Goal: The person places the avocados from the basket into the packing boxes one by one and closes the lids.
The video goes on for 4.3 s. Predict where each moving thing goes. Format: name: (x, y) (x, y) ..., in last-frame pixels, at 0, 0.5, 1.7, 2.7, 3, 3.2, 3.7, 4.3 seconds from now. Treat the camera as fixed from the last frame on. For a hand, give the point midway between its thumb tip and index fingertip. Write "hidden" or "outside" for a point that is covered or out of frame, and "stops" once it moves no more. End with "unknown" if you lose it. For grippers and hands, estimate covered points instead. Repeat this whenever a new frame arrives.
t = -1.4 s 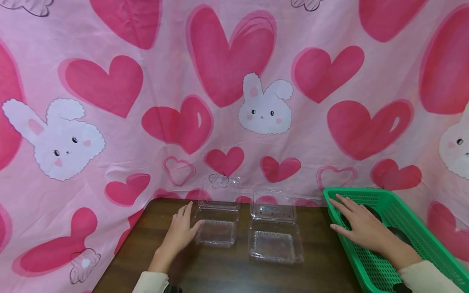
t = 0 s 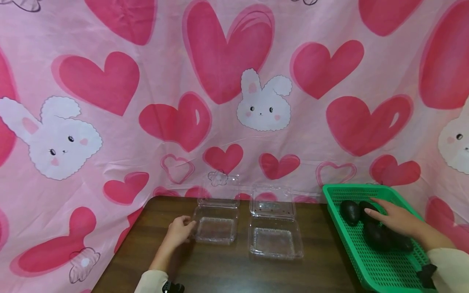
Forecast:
dark avocado: (377, 237) (377, 237) (376, 237) (373, 235) (371, 235) (369, 235) stops
right hand: (372, 207) (372, 213) (370, 224) (368, 234) (366, 234) stops

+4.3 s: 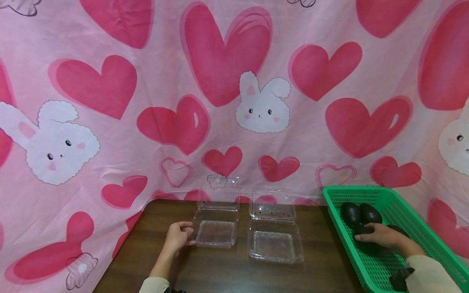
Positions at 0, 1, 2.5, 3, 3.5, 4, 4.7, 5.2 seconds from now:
dark avocado: (367, 237) (368, 235) (355, 201) (338, 195) (316, 191) (290, 193) (266, 199) (243, 208)
right hand: (365, 235) (369, 231) (354, 200) (335, 194) (313, 189) (286, 192) (261, 198) (238, 206)

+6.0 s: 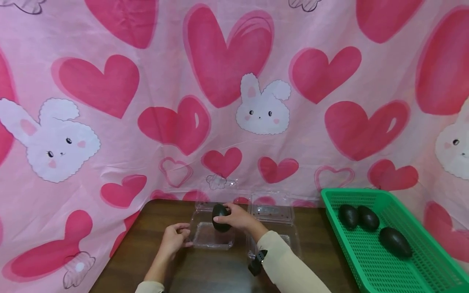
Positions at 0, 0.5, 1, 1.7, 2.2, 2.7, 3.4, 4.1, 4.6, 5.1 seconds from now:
dark avocado: (222, 217) (212, 223) (207, 227) (204, 230) stops
right hand: (218, 216) (209, 223) (205, 226) (204, 229) (205, 229) (205, 228) (210, 216) (223, 209) (247, 212) (272, 216)

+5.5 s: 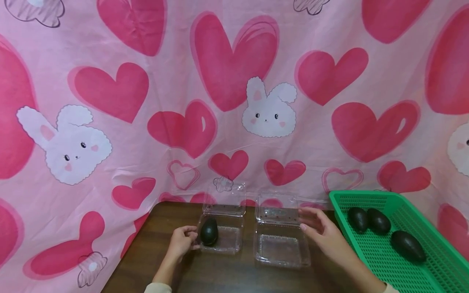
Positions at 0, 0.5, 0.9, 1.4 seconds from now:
right hand: (302, 219) (321, 215) (338, 209) (358, 209)

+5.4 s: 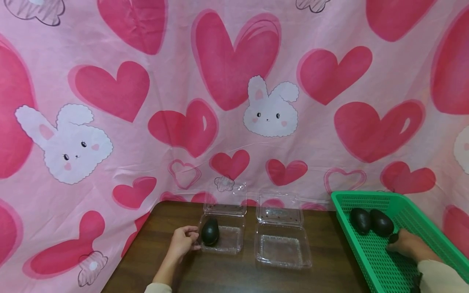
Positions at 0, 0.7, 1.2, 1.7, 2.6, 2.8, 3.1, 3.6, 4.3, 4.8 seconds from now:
dark avocado: hidden hidden (397, 228) (381, 219) (336, 209) (325, 205) (313, 205) (285, 209) (257, 212) (240, 217)

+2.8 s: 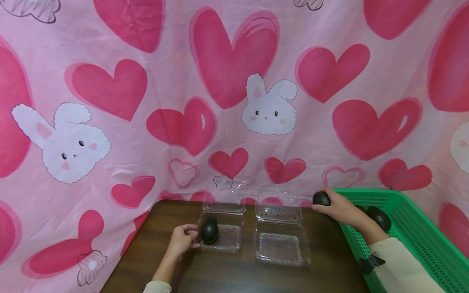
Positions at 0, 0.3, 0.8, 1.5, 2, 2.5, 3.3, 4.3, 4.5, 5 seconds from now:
dark avocado: (324, 203) (311, 203) (284, 207) (256, 210) (239, 215) (230, 222) (226, 231) (229, 233) stops
right hand: (316, 201) (303, 200) (277, 203) (248, 205) (233, 208) (223, 219) (222, 228) (225, 219) (227, 214) (239, 195)

